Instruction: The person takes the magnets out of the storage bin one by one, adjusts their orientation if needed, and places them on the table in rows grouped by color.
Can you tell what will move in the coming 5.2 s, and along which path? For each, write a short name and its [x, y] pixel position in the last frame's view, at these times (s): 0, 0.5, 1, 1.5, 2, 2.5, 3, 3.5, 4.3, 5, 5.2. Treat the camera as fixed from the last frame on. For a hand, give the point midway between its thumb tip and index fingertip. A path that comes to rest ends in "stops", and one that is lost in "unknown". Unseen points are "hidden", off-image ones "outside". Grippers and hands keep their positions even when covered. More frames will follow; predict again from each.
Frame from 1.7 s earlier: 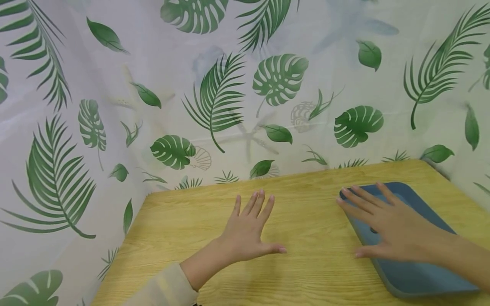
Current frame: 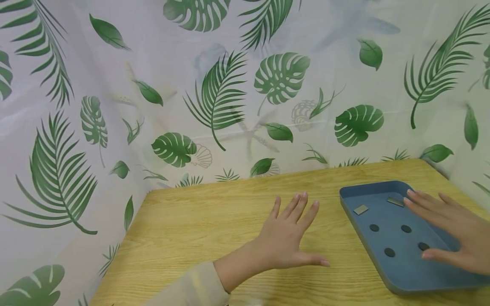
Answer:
blue plastic tray: [407, 234] [407, 234] [407, 234] [407, 234] [407, 234] [407, 234] [407, 234] [407, 234] [403, 231] [392, 228] [388, 227]
left hand: [322, 224] [330, 227] [344, 224] [362, 238] [379, 251] [399, 272] [402, 284] [403, 279] [396, 273] [383, 268] [379, 267]
right hand: [402, 222] [419, 227] [434, 234] [442, 232] [450, 245] [465, 264] [464, 272] [465, 272] unknown

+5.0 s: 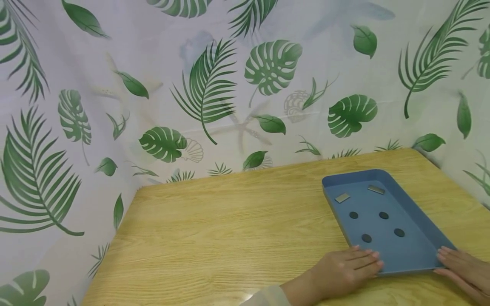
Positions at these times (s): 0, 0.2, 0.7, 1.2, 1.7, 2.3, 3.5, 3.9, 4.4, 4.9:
blue plastic tray: [384, 220] [381, 220] [372, 219] [362, 219] [351, 218] [337, 218] [318, 219] [313, 220] [305, 222] [301, 225]
left hand: [375, 260] [371, 259] [363, 259] [352, 258] [341, 257] [327, 256] [308, 256] [303, 257] [294, 260] [288, 264]
right hand: [435, 260] [431, 266] [419, 259] [409, 261] [397, 264] [383, 255] [360, 252] [354, 252] [345, 254] [340, 260]

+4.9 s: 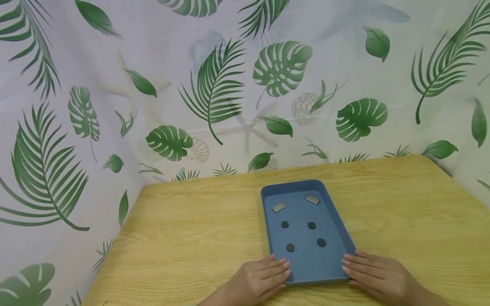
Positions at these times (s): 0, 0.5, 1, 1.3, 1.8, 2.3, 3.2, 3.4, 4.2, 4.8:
blue plastic tray: [307, 229] [303, 231] [297, 232] stops
left hand: [292, 269] [287, 271] [281, 271] unknown
right hand: [346, 267] [341, 269] [335, 268] [331, 265] [331, 269] stops

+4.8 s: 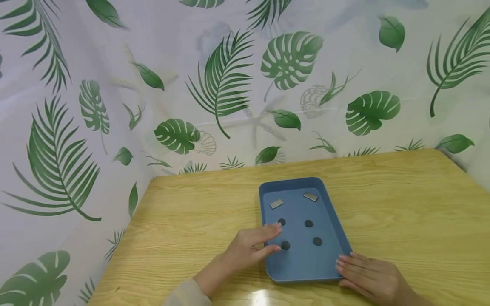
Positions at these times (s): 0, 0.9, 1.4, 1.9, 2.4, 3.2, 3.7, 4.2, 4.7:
round black magnet: [282, 222] [282, 222] [282, 222] [282, 222] [280, 221] [280, 222] [280, 216] [274, 203] [258, 195]
left hand: [286, 233] [289, 210] [288, 210] [291, 211] [291, 216] [289, 219] [289, 213] [283, 202] [266, 193]

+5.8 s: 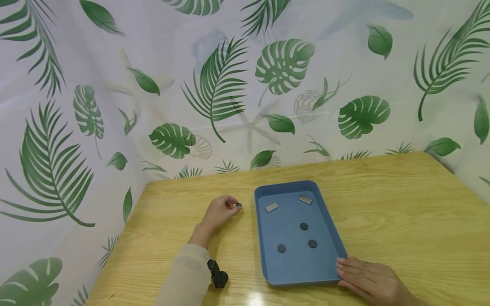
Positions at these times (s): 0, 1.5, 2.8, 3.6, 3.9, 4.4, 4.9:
left hand: [248, 202] [249, 199] [287, 232] [288, 241] stops

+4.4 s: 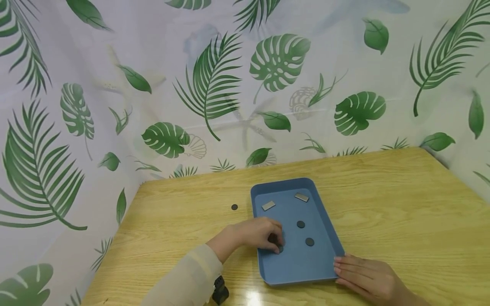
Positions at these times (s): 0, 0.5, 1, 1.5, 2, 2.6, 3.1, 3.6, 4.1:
round black magnet: [279, 248] [280, 246] [280, 237] [270, 224] [252, 214] [229, 207] [220, 203] [214, 204] [211, 205]
left hand: [285, 242] [285, 239] [285, 231] [275, 220] [260, 210] [239, 204] [231, 200] [226, 201] [223, 203]

